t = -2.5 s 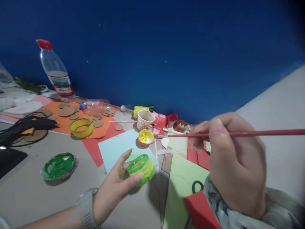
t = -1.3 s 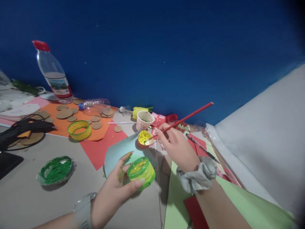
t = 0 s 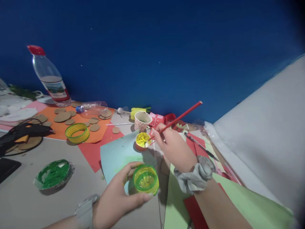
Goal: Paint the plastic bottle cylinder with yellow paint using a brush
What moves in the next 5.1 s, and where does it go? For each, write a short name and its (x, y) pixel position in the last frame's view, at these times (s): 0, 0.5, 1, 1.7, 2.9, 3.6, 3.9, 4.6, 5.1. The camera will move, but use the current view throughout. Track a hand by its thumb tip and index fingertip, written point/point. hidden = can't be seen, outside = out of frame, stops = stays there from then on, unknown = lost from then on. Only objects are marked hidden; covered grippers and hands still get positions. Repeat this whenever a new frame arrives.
green and yellow plastic bottle cylinder: (145, 180) (147, 174) (148, 173) stops
left hand: (151, 193)/(145, 166) (153, 191)/(148, 161) (151, 186)/(147, 159) (152, 184)/(147, 159) (153, 183)/(147, 159) stops
right hand: (154, 130)/(158, 138) (153, 130)/(155, 138) (154, 129)/(156, 137) (155, 130)/(154, 137) (156, 129)/(156, 135) (156, 129)/(155, 136) (157, 128)/(156, 134) (157, 128)/(155, 134) (156, 128)/(154, 133)

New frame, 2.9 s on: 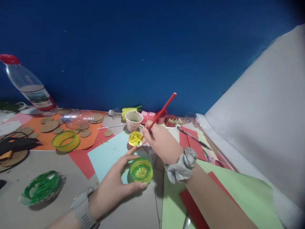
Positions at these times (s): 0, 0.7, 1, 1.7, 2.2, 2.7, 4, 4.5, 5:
right hand: (145, 127)/(146, 134) (144, 128)/(145, 134) (146, 127)/(145, 133) (146, 127)/(144, 132) (145, 126)/(144, 131) (144, 127)/(142, 131) (144, 127)/(142, 133) (141, 128)/(141, 134) (145, 126)/(141, 130)

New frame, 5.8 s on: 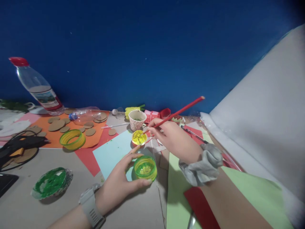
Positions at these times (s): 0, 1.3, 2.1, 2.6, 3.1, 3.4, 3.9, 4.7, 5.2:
red paintbrush: (169, 118) (167, 119) (165, 120) (161, 119) (163, 117) (164, 117) (157, 119) (157, 119) (160, 119)

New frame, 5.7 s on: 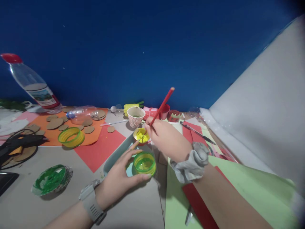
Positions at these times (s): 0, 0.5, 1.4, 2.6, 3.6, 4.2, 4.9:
red paintbrush: (157, 114) (159, 111) (159, 111) (156, 115) (156, 121) (158, 121) (162, 120)
left hand: (148, 174)/(143, 151) (148, 174)/(143, 151) (148, 174)/(143, 151) (144, 167)/(139, 148) stops
right hand: (148, 123)/(147, 131) (147, 122)/(146, 130) (149, 120)/(145, 123) (145, 121)/(142, 126) (146, 126)/(145, 133) (151, 124)/(146, 130) (152, 121)/(152, 129)

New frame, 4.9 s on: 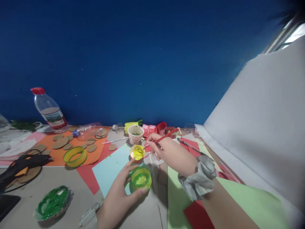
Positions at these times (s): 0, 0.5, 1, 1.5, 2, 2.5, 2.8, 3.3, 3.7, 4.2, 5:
red paintbrush: (158, 140) (157, 141) (155, 141) (153, 140) (156, 141) (153, 142) (154, 142) (152, 146) (154, 146) (150, 150) (154, 147)
left hand: (144, 187)/(140, 166) (145, 187)/(141, 167) (145, 187)/(141, 167) (145, 187)/(141, 167) (145, 187)/(141, 168) (147, 193)/(142, 168) (144, 186)/(139, 165) stops
right hand: (150, 141)/(150, 148) (152, 143)/(150, 150) (147, 141)/(150, 155) (147, 139)/(147, 152) (147, 140)/(147, 152) (144, 141)/(144, 152) (145, 141)/(147, 153) (144, 145)/(145, 158) (144, 146)/(144, 157) (144, 150)/(141, 158) (145, 148)/(141, 158)

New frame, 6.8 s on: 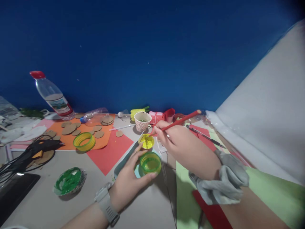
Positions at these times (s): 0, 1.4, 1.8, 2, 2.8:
green and yellow plastic bottle cylinder: (151, 164) (155, 170) stops
red paintbrush: (169, 127) (165, 128) (161, 131) (167, 125) (168, 121)
left hand: (155, 172)/(149, 152) (159, 180)/(154, 157) stops
right hand: (156, 127)/(158, 140) (155, 129)/(156, 143) (153, 130)/(156, 143) (154, 127)/(157, 140) (158, 130)/(151, 133)

